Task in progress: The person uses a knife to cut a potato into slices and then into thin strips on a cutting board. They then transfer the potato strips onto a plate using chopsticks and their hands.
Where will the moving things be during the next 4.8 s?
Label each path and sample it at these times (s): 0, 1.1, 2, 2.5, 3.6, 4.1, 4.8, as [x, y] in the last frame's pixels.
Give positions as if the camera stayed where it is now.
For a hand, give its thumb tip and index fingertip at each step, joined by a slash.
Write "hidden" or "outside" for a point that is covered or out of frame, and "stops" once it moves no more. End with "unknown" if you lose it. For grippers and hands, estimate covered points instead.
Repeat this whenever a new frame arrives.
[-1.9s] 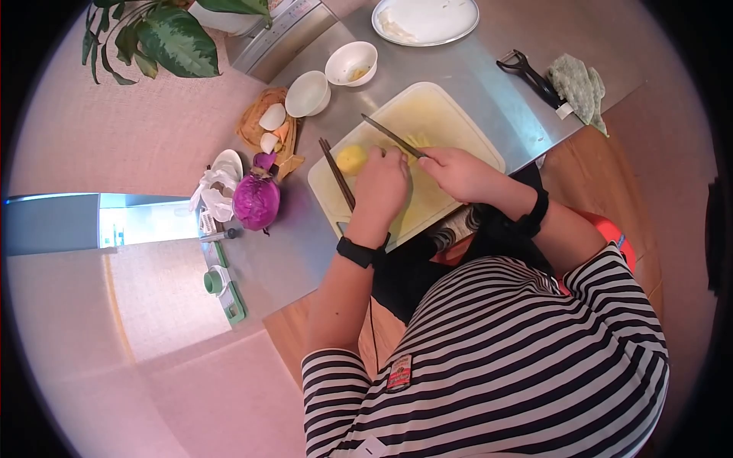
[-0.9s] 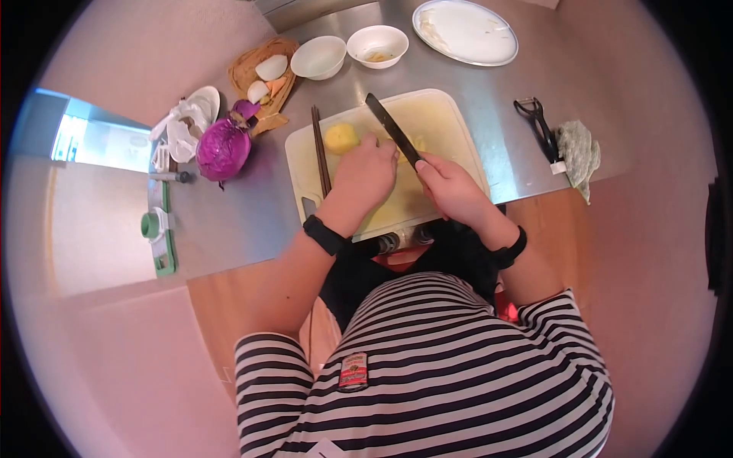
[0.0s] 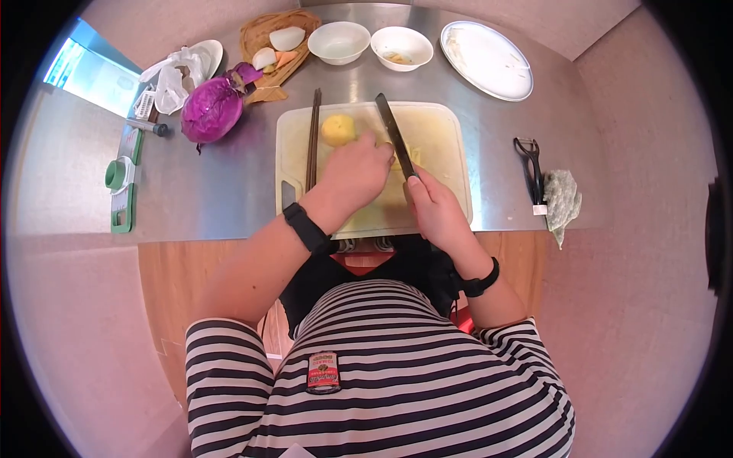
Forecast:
right hand: [411, 179]/[408, 168] [412, 178]/[400, 167] [410, 170]/[405, 162] [426, 170]/[421, 148] [415, 186]/[419, 166] [415, 188]/[416, 172] [408, 185]/[413, 173]

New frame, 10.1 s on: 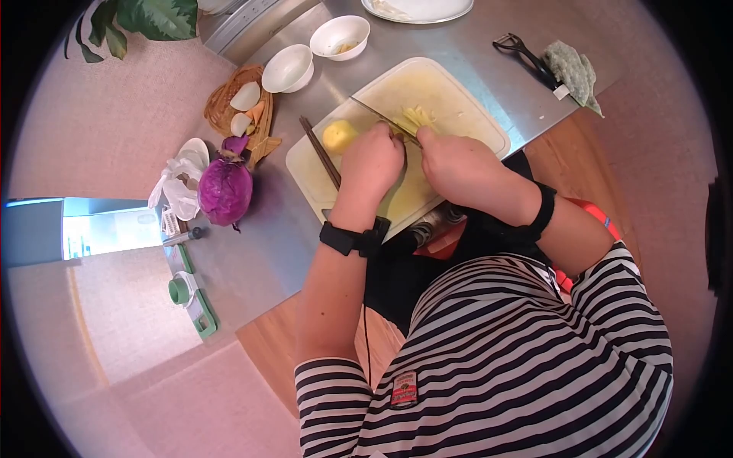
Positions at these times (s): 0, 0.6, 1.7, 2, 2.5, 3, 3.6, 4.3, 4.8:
black kitchen knife: [392, 123] [390, 116] [381, 115] [389, 119] [382, 117] [391, 121] [388, 120] [378, 115] [400, 121]
right hand: [430, 156]/[432, 147] [425, 143]/[427, 135] [410, 142]/[409, 134] [424, 149]/[423, 138] [418, 149]/[416, 140] [424, 148]/[424, 139] [426, 148]/[426, 140] [407, 141]/[406, 133] [433, 146]/[416, 127]

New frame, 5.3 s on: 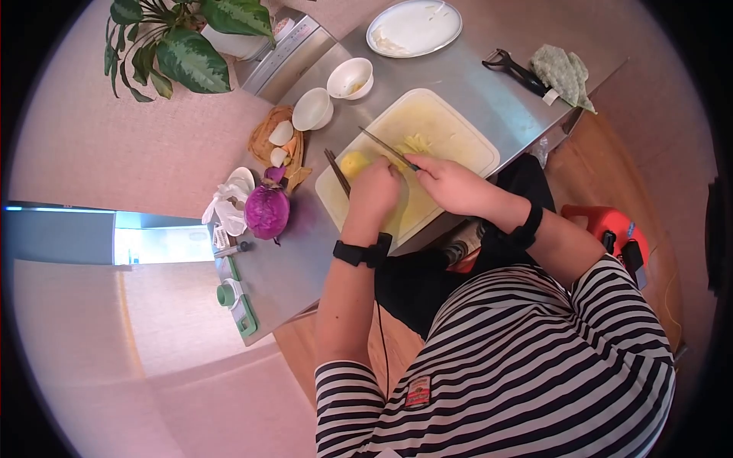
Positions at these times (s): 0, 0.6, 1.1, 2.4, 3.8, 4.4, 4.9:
black kitchen knife: [395, 152] [389, 155] [385, 156] [380, 154] [405, 149] [403, 155] [401, 158]
right hand: [419, 172]/[408, 157] [413, 173]/[404, 161] [404, 176]/[396, 161] [400, 169]/[391, 156] [421, 167]/[409, 153] stops

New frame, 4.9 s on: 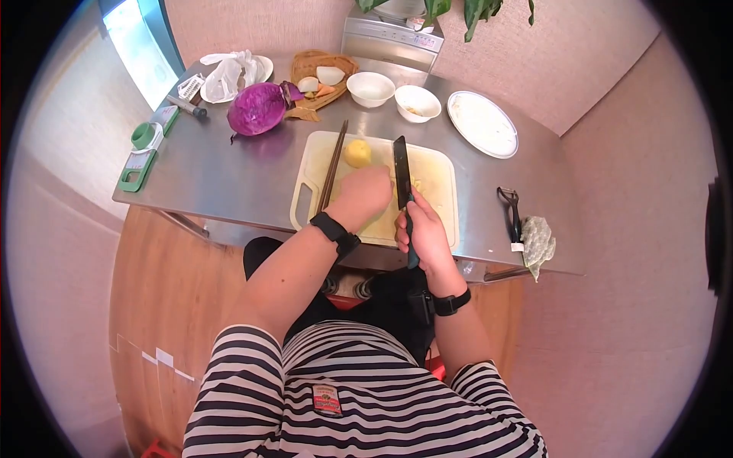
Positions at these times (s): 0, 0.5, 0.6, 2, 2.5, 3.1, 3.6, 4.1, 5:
black kitchen knife: [403, 184] [402, 183] [400, 183] [397, 166] [400, 176] stops
right hand: [410, 204]/[405, 185] [408, 204]/[404, 187] [405, 204]/[401, 187] [399, 187]/[395, 170] [406, 198]/[400, 178] stops

